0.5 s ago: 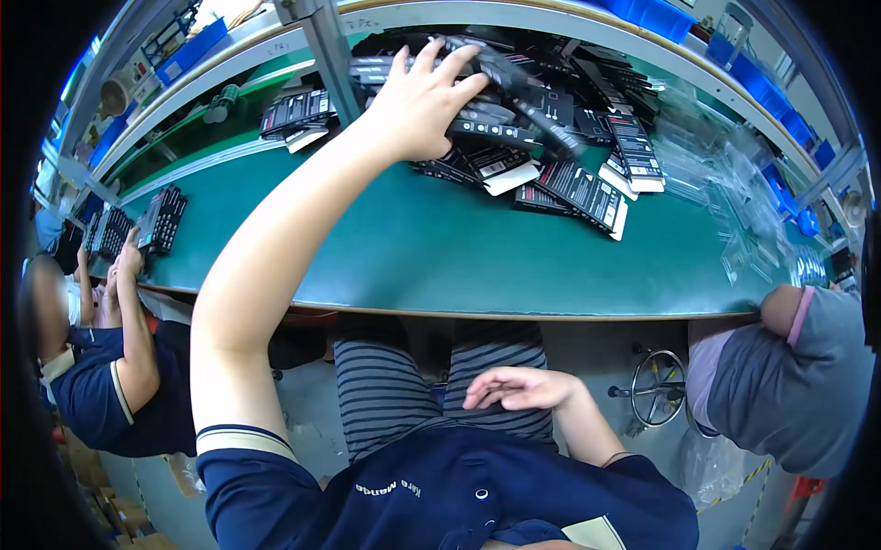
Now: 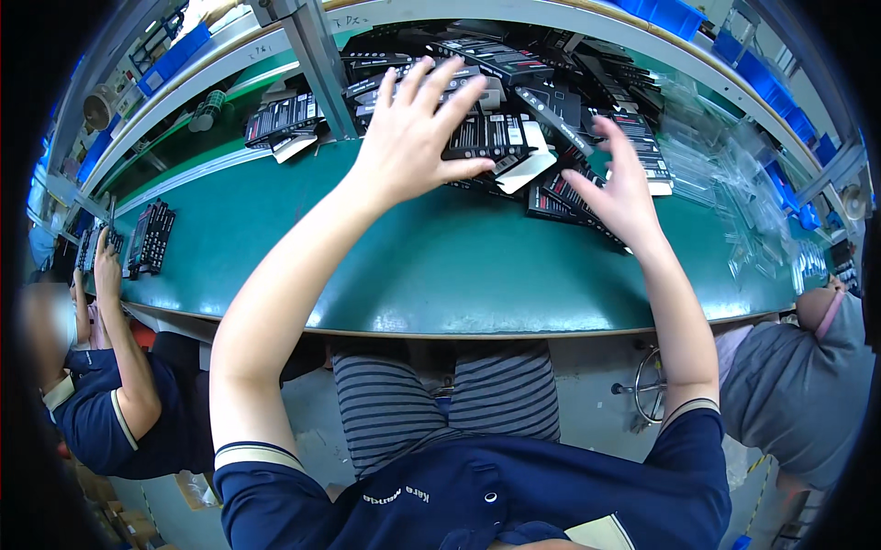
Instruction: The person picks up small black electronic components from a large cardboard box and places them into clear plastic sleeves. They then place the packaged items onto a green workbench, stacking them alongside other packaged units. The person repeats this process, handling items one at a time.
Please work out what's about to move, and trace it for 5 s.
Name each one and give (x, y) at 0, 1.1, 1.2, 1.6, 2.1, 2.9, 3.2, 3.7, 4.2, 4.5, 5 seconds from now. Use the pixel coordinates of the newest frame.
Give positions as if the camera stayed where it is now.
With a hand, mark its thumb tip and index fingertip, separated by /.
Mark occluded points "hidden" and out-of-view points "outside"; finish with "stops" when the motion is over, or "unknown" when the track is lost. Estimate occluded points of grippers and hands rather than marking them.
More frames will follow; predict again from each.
flat black carton with red and white print: (581, 192) (581, 192) (581, 192) (562, 184) (538, 146) stops
flat black carton with white end flap: (644, 154) (644, 154) (644, 154) (644, 154) (626, 111) (617, 114) (622, 115) (617, 111) (609, 112) stops
bunch of black cartons with white flaps: (623, 176) (623, 176) (623, 176) (628, 176) (633, 175) (623, 165) (628, 163) (614, 145) (604, 142) stops
long black carton with red end: (379, 113) (360, 119) (369, 122) (364, 141) stops
left hand: (478, 156)/(481, 79) (477, 147)/(480, 92) (491, 166)/(493, 101) (478, 187)/(483, 118) (480, 191)/(492, 130) (478, 183)/(489, 126) unknown
right hand: (574, 170)/(591, 129) (616, 154)/(620, 115) (614, 220)/(628, 156) (575, 219)/(588, 167) (618, 151)/(634, 139) (633, 115)/(645, 112) (646, 130)/(643, 134) (642, 125)/(639, 129) (638, 128)/(635, 132) (636, 132)/(631, 134) (624, 129)/(636, 135)

